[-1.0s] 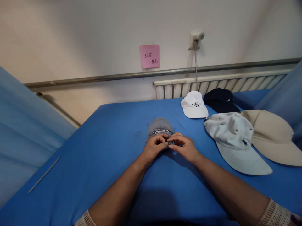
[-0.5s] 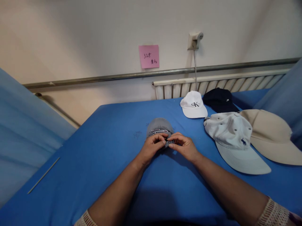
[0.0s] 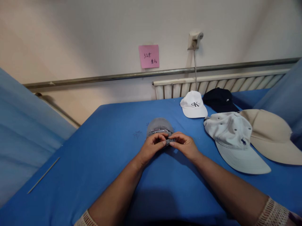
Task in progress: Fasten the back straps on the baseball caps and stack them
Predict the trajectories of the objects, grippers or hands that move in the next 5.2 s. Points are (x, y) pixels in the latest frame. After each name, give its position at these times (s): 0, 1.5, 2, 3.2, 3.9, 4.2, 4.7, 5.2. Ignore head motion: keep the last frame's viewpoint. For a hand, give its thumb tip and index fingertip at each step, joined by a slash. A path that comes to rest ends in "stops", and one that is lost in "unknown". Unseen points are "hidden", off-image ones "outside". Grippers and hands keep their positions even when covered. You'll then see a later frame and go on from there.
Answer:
left hand: (167, 142)/(165, 143) (168, 142)/(165, 144) (169, 142)/(166, 144) (170, 143)/(167, 140) (170, 145)/(169, 138) stops
right hand: (170, 144)/(170, 139) (171, 144)/(171, 141) (170, 146)/(170, 142) (170, 143)/(172, 138) (171, 144)/(172, 141) (171, 143)/(171, 142) stops

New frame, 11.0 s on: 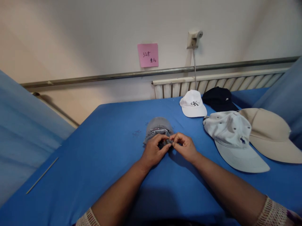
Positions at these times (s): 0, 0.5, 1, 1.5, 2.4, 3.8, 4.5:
left hand: (170, 145)/(170, 140) (170, 145)/(170, 138) (162, 143)/(167, 135) (157, 139)/(160, 136) (167, 145)/(166, 144) (167, 145)/(167, 146) (166, 144)/(164, 146)
right hand: (171, 144)/(176, 146) (175, 138)/(176, 137) (171, 146)/(167, 138) (174, 144)/(167, 141) (169, 148)/(170, 145) (170, 145)/(171, 146) (170, 145)/(169, 143)

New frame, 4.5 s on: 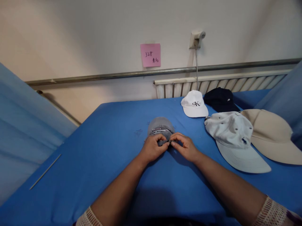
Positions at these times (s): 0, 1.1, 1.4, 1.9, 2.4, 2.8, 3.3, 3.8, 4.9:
gray "Always" baseball cap: (161, 133) (162, 139) (164, 140) (164, 141) (164, 141) (163, 140) (165, 146) (168, 146) (172, 148)
left hand: (168, 143)/(165, 145) (154, 129)/(154, 133) (163, 141)/(162, 142) (162, 148)/(164, 147) (165, 151)/(165, 151) (158, 137)/(158, 134) (164, 140)/(164, 139) (162, 140)/(161, 138) (171, 145)/(173, 136)
right hand: (172, 143)/(171, 142) (173, 142)/(176, 148) (178, 134)/(179, 142) (172, 139)/(174, 145) (173, 138)/(174, 144) (178, 133)/(178, 131) (174, 141)/(171, 133) (181, 134)/(180, 135) (175, 141)/(174, 143)

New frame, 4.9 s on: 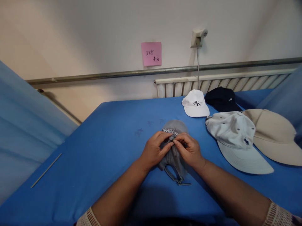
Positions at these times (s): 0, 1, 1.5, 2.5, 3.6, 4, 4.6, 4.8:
gray "Always" baseball cap: (173, 148) (167, 145) (164, 144) (164, 140) stops
left hand: (172, 145)/(173, 136) (159, 137)/(162, 132) (156, 134)/(158, 130) (153, 131)/(156, 124) (162, 137)/(163, 134) (161, 137)/(163, 134) (156, 133)/(156, 130) (154, 131)/(155, 128)
right hand: (176, 141)/(175, 143) (175, 138)/(175, 137) (172, 145)/(176, 143) (176, 140)/(175, 141) (168, 147)/(170, 146) (169, 147)/(170, 145) (174, 142)/(174, 142) (176, 140)/(176, 141)

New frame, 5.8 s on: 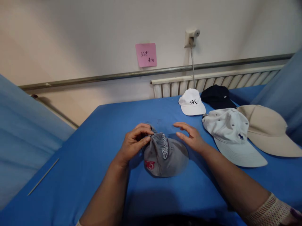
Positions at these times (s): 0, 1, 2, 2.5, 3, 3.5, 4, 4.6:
left hand: (151, 137)/(152, 136) (154, 134)/(159, 132) (155, 133)/(158, 130) (151, 138)/(152, 139) (146, 131)/(149, 127) (156, 142)/(161, 138) (156, 143)/(159, 143) (147, 128)/(147, 131)
right hand: (176, 135)/(172, 126) (173, 136)/(173, 137) (169, 137)/(169, 136) (173, 134)/(173, 136) stops

